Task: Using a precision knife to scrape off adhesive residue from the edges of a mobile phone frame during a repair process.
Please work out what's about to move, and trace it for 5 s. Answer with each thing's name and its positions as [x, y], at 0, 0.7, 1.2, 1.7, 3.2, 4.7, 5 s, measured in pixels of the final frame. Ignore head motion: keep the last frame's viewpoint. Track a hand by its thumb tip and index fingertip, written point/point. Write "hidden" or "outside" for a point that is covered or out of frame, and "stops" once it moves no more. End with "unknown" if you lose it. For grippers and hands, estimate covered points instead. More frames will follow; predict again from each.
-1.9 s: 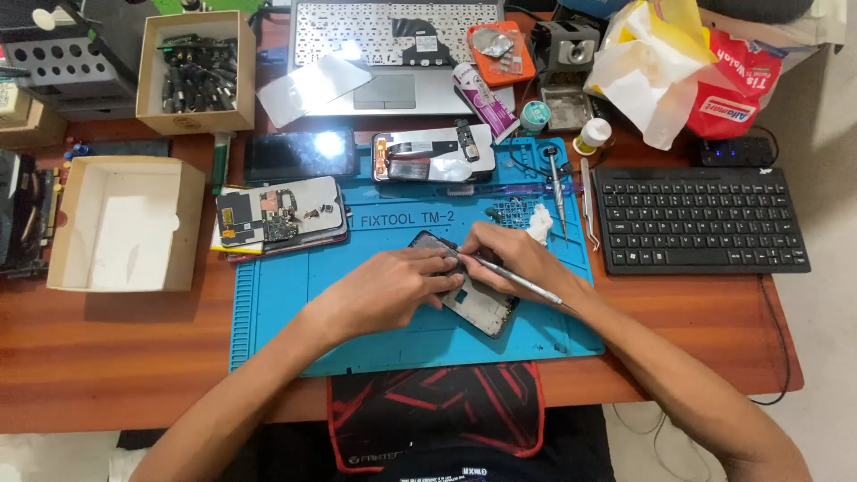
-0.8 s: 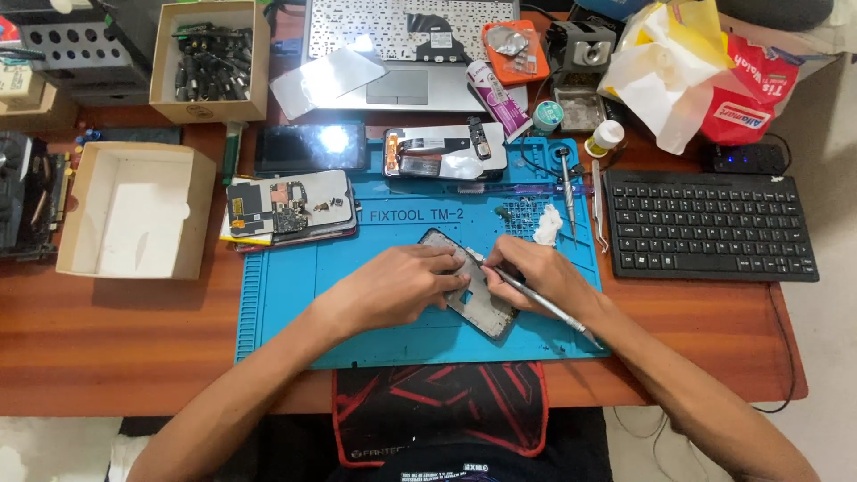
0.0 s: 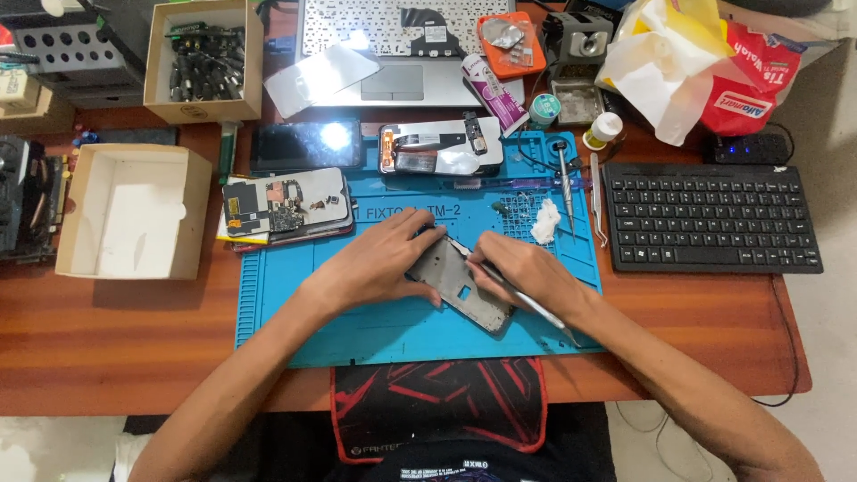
gray phone frame with black edges: [461, 281] [458, 284] [463, 280] [474, 264] stops
silver precision knife: [514, 292] [530, 289] [528, 283] [534, 274] [402, 108] [519, 243] [539, 261]
left hand: [441, 310]/[437, 239] [427, 303]/[437, 238] [435, 288]/[442, 259] [432, 266]/[459, 247] [431, 272]/[447, 266] stops
right hand: [468, 271]/[479, 268] [483, 267]/[485, 267] [479, 258]/[484, 258] [483, 252]/[489, 249] [378, 108]/[399, 102] [462, 208]/[447, 196] [498, 244]/[494, 232]

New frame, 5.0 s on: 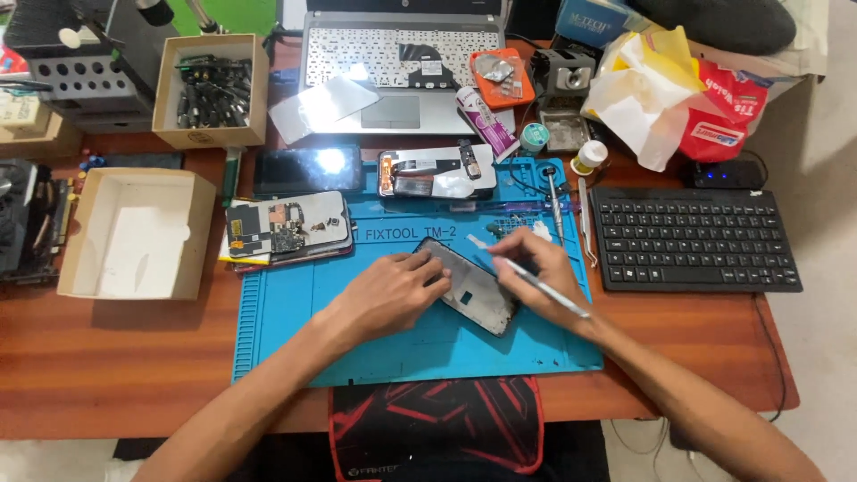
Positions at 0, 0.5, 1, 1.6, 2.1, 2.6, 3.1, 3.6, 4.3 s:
silver precision knife: [533, 280] [526, 296] [530, 299] [517, 301] [520, 301] [526, 302] [527, 305] [521, 299] [516, 303]
right hand: [494, 264]/[490, 252] [484, 276]/[482, 271] [483, 276]/[485, 271] [475, 275]/[480, 276] [485, 281]/[487, 279] [489, 282]/[495, 283] [487, 285]/[495, 285] [479, 281]/[482, 279] [479, 282]/[481, 281]

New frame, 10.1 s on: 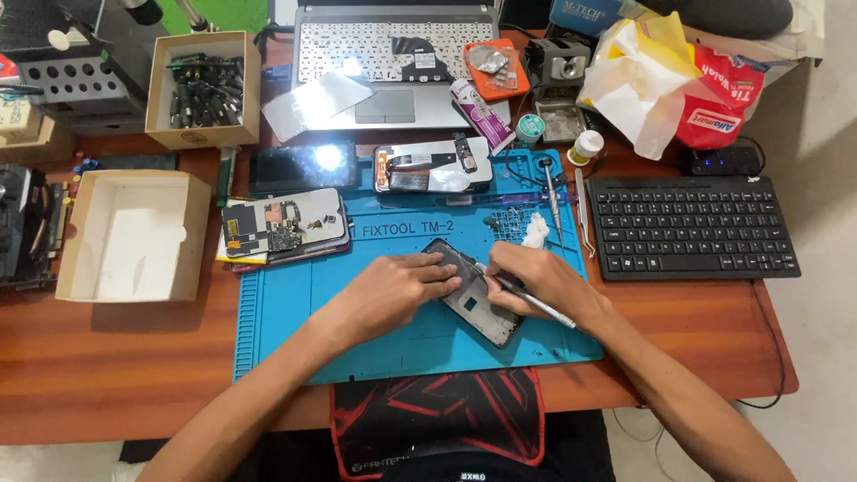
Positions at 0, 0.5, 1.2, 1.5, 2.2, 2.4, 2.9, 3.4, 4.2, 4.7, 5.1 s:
silver precision knife: [526, 296] [533, 299] [532, 298] [531, 299] [527, 299] [524, 296] [525, 295] [510, 286] [508, 281] [513, 285] [510, 300]
right hand: [487, 272]/[499, 282] [491, 276]/[505, 285] [491, 279]/[505, 284] [490, 276]/[501, 284] [483, 276]/[495, 283] [483, 273]/[496, 281] [483, 281]/[494, 283] [471, 264]/[481, 268] [466, 261]/[475, 266] [469, 264]/[483, 272] [464, 276]/[474, 275]

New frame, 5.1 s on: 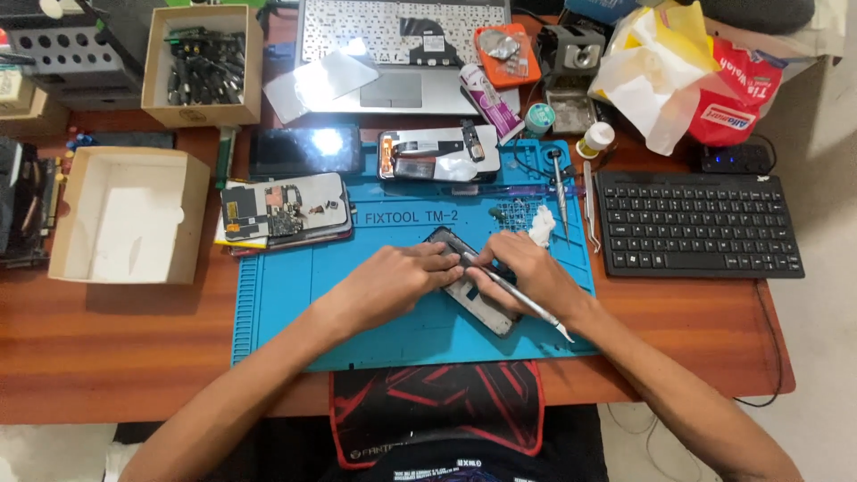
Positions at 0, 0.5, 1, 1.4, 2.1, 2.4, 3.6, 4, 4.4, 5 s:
silver precision knife: [517, 295] [515, 290] [515, 290] [517, 295] [511, 286] [515, 283] [523, 282] [526, 279] [535, 269] [524, 285]
right hand: [470, 268]/[480, 268] [476, 263]/[479, 262] [473, 265]/[477, 264] [474, 266]/[480, 265] [471, 258]/[480, 263] [468, 261]/[483, 264] [473, 259]/[485, 262] [478, 259]/[484, 257] [482, 253]/[485, 249] [477, 255]/[482, 258]

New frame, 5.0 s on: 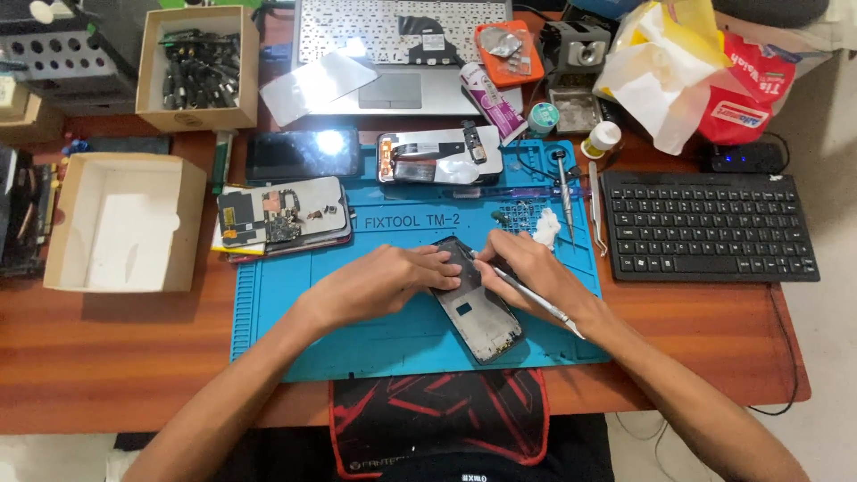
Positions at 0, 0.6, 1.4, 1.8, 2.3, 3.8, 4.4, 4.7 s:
gray phone frame with black edges: [473, 299] [469, 296] [454, 305] [454, 305] [426, 288] [432, 297] [416, 285] [421, 305]
silver precision knife: [528, 293] [535, 275] [532, 290] [529, 291] [517, 299] [521, 303] [526, 286] [546, 299]
left hand: [432, 284]/[458, 284] [427, 279]/[456, 279] [446, 286]/[462, 282] [444, 288]/[461, 284] [424, 261]/[438, 268] [406, 267]/[437, 278] [421, 277]/[432, 265] [438, 292]/[448, 288]
right hand: [479, 262]/[484, 264] [482, 255]/[484, 247] [479, 265]/[485, 262] [480, 268]/[485, 266] [471, 268]/[477, 265] [475, 271]/[478, 268] [475, 259]/[478, 258] [496, 272]/[499, 275]

